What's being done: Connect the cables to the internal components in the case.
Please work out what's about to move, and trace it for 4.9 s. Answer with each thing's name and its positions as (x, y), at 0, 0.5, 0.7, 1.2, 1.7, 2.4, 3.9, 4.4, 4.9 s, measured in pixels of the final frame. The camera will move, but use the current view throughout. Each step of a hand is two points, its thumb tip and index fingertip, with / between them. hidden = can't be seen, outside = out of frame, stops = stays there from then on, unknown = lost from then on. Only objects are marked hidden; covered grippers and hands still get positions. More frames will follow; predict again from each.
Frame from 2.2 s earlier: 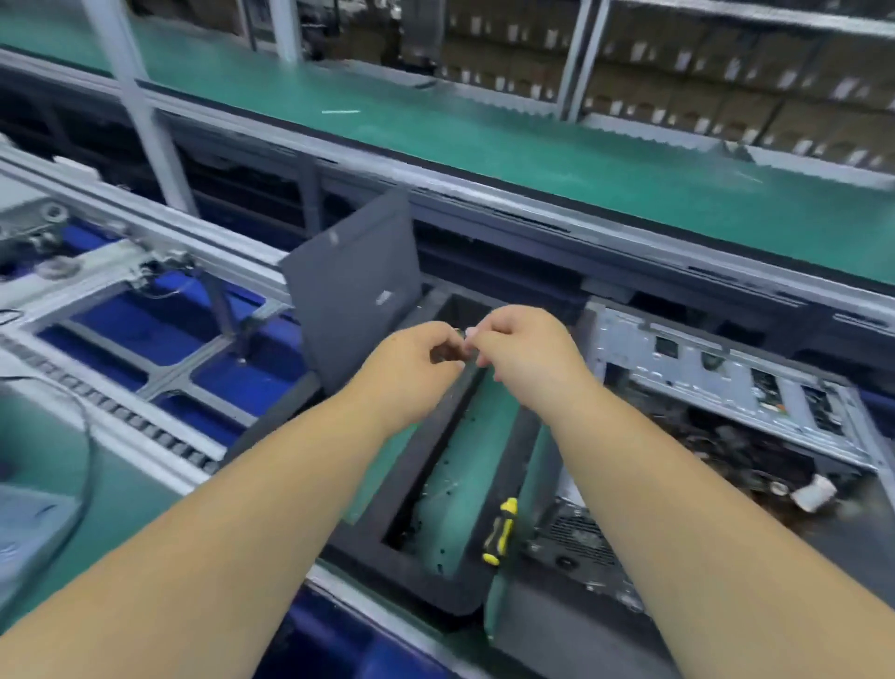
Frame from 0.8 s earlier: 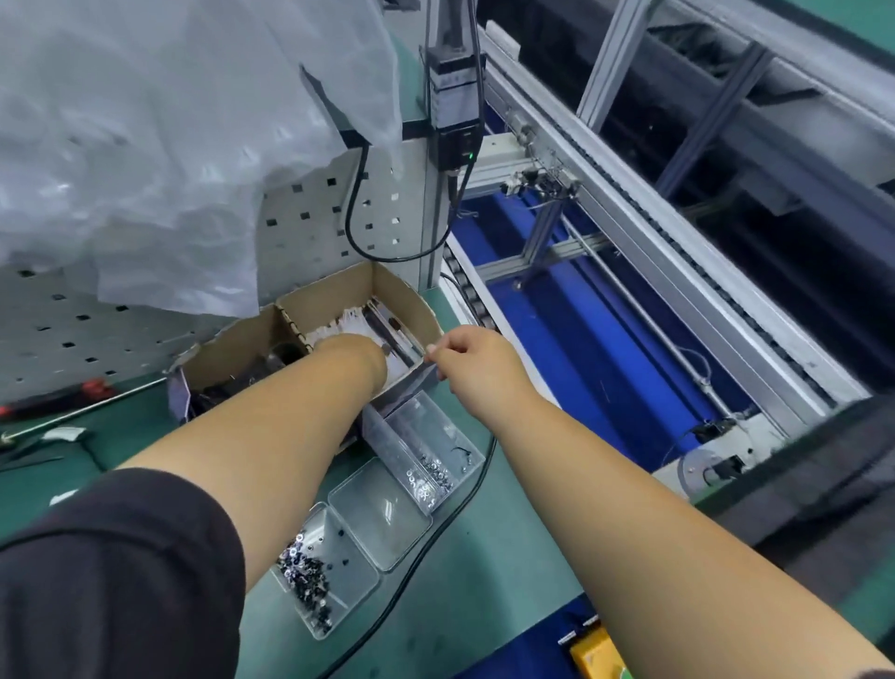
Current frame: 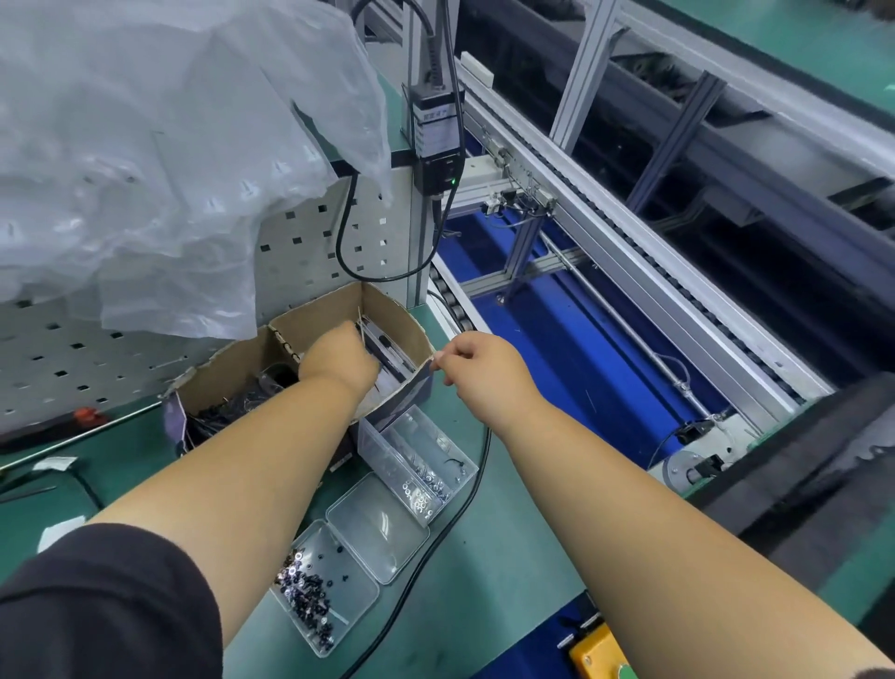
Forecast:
white zip tie: (362, 330) (375, 328) (385, 322) (550, 345) outside hidden outside outside outside
left hand: (365, 357)/(359, 344) (351, 346)/(368, 334) (361, 332)/(371, 339) (531, 346)/(549, 363) outside unknown
right hand: (439, 351)/(437, 368) (443, 348)/(440, 367) (452, 348)/(448, 368) (565, 338)/(557, 352) outside unknown

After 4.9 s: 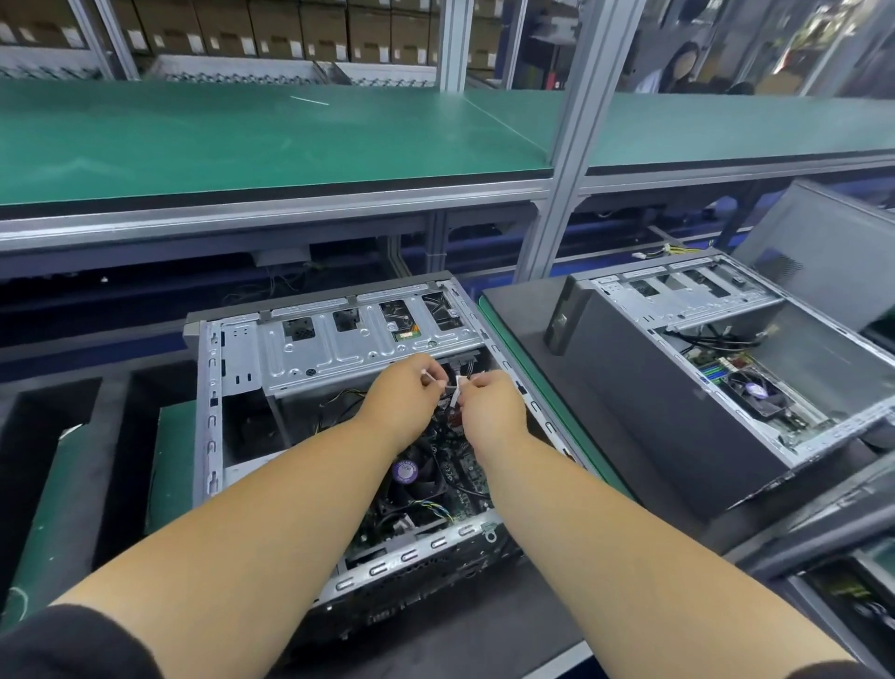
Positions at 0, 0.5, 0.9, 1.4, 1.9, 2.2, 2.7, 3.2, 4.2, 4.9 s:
white zip tie: (443, 384) (448, 385) (464, 374) (443, 376) (449, 374) (450, 374) (451, 374) (452, 371) (453, 373) (438, 380)
left hand: (438, 381)/(445, 383) (430, 381)/(447, 379) (429, 388)/(451, 383) (442, 383)/(449, 375) (427, 372)/(450, 371) (430, 371)/(453, 371) (432, 372)/(454, 372) (441, 374)/(461, 372) (442, 379)/(455, 374) (422, 368)/(433, 380)
right hand: (466, 379)/(465, 386) (465, 391)/(466, 397) (469, 371)/(478, 352) (444, 373)/(451, 378) (459, 377)/(464, 384) (458, 377)/(462, 384) (457, 378)/(464, 384) (457, 374)/(462, 381) (447, 379)/(453, 373) (455, 380)/(456, 383)

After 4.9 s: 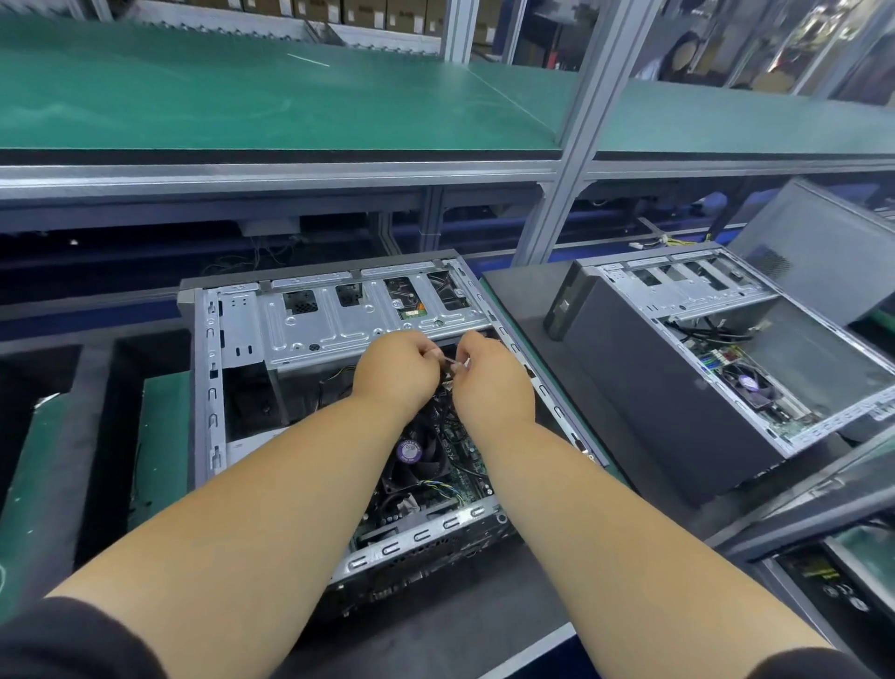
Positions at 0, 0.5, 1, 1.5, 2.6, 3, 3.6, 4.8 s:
white zip tie: (447, 360) (440, 350) (442, 353) (449, 373) (435, 376) (434, 372) (421, 362) (421, 362)
fan cable with white connector: (438, 486) (438, 486) (438, 486) (438, 486) (438, 486) (460, 478) (494, 453) (484, 457)
left hand: (430, 348)/(441, 360) (401, 327)/(413, 335) (411, 341)/(427, 341) (429, 363)/(426, 374) (401, 382)/(403, 383) (416, 389)/(390, 375) (426, 457)/(408, 473) (395, 398)/(409, 408)
right hand: (463, 360)/(464, 364) (478, 374)/(473, 353) (472, 368)/(472, 371) (471, 376)/(470, 379) (473, 497)/(458, 497) (454, 481)/(457, 486) (469, 471)/(468, 451) (455, 464)/(449, 469)

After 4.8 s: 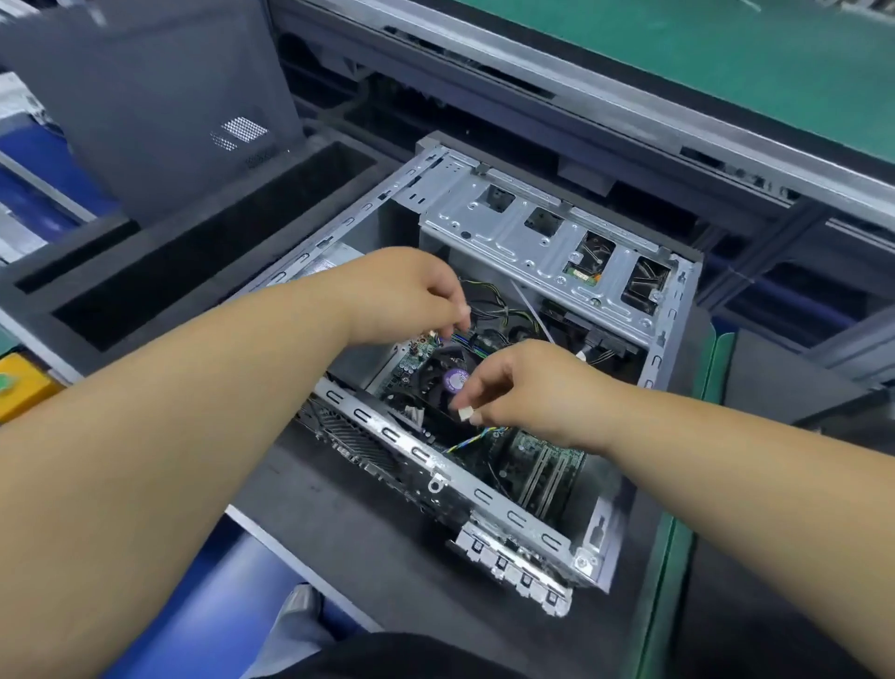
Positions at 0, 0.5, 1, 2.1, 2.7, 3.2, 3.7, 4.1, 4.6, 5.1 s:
fan cable with white connector: (467, 416) (464, 456) (468, 456) (448, 454) (448, 456) (451, 458) hidden hidden hidden hidden
left hand: (465, 309)/(468, 328) (475, 343)/(471, 350) (453, 340)/(452, 356) (462, 333)/(457, 348) (463, 336)/(456, 348) (460, 332)/(452, 346) (459, 290)/(473, 313) (340, 237)/(356, 239) outside/(5, 196) outside
right hand: (468, 420)/(454, 414) (477, 457)/(488, 461) (509, 453)/(513, 461) (467, 476)/(473, 475) (461, 472)/(473, 470) (456, 474)/(496, 474) (491, 377)/(492, 386) (398, 196)/(383, 230) outside outside

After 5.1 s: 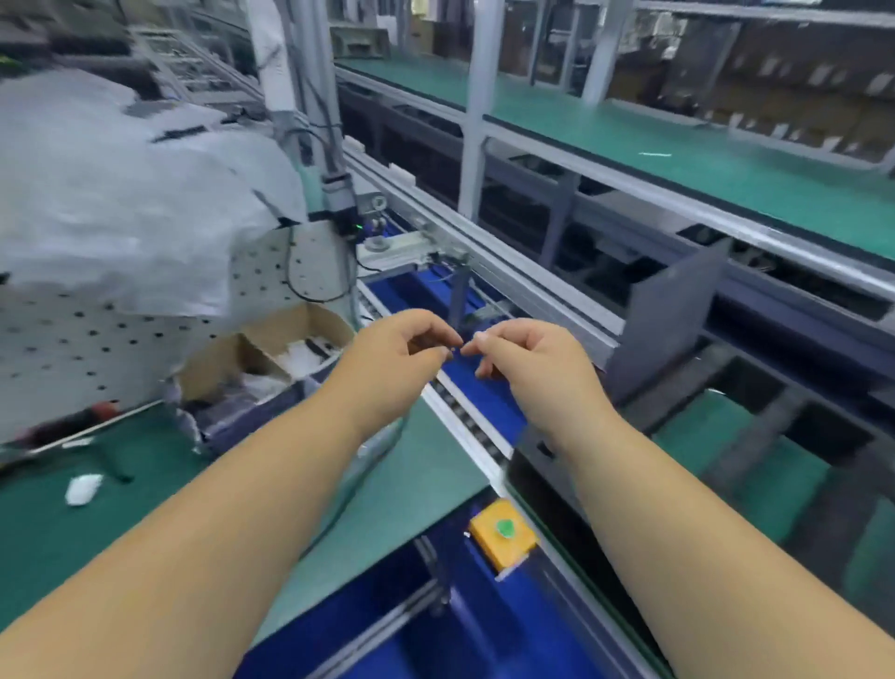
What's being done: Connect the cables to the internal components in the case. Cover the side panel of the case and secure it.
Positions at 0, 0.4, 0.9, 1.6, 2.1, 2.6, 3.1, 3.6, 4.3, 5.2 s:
translucent plastic bag: hidden hidden (191, 179) (213, 185) (335, 237) (666, 401) outside outside outside outside
left hand: (441, 357)/(462, 349) (221, 251)/(233, 241) (194, 191)/(184, 155) (206, 181)/(244, 233) (337, 236)/(373, 243) (601, 372)/(654, 372) (885, 459)/(851, 394) outside outside outside
right hand: (479, 337)/(465, 357) (238, 240)/(225, 256) (198, 188)/(191, 196) (299, 203)/(288, 193) (483, 316)/(457, 318) (772, 400)/(780, 374) outside outside unknown

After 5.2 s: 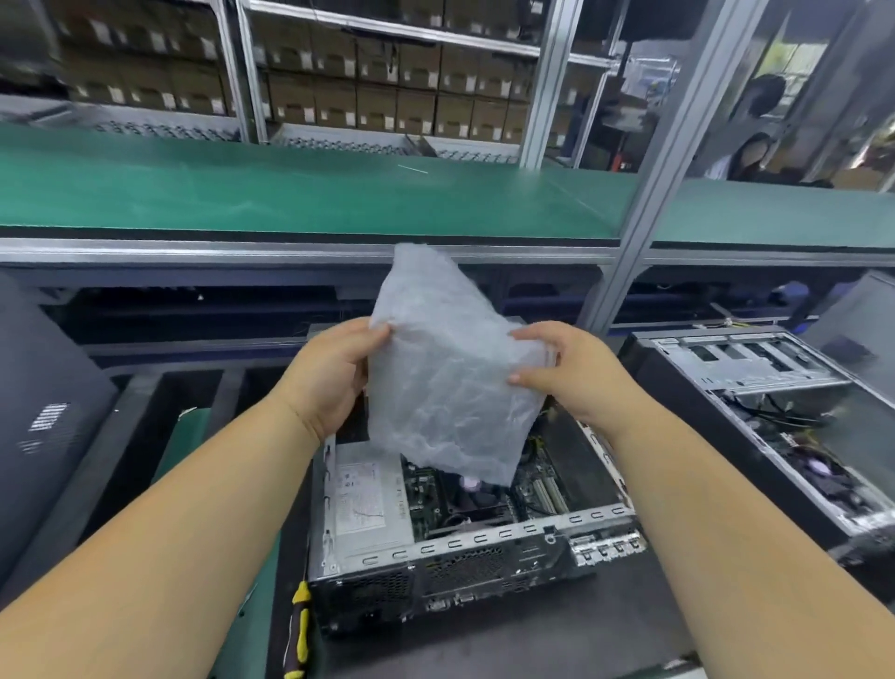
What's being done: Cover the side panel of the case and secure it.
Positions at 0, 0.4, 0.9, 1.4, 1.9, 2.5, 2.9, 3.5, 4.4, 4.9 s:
translucent plastic bag: (447, 371) (496, 375) (466, 432) (460, 454) (446, 453) (446, 449) (467, 446) (428, 454) stops
dark gray case side panel: (39, 420) (39, 420) (39, 420) (39, 420) (39, 420) (39, 420) (39, 420) (39, 420) outside outside
left hand: (385, 324)/(406, 325) (463, 342)/(455, 302) (435, 437)/(389, 383) (438, 451)/(445, 418) (450, 484)/(415, 422) (453, 464)/(426, 425) (466, 414)/(454, 392) (263, 430)/(271, 418) outside outside
right hand: (506, 378)/(512, 334) (555, 346)/(547, 337) (497, 456)/(493, 392) (491, 464)/(478, 417) (484, 454)/(462, 412) (458, 456)/(450, 426) (496, 406)/(484, 387) (314, 388)/(299, 395) outside outside

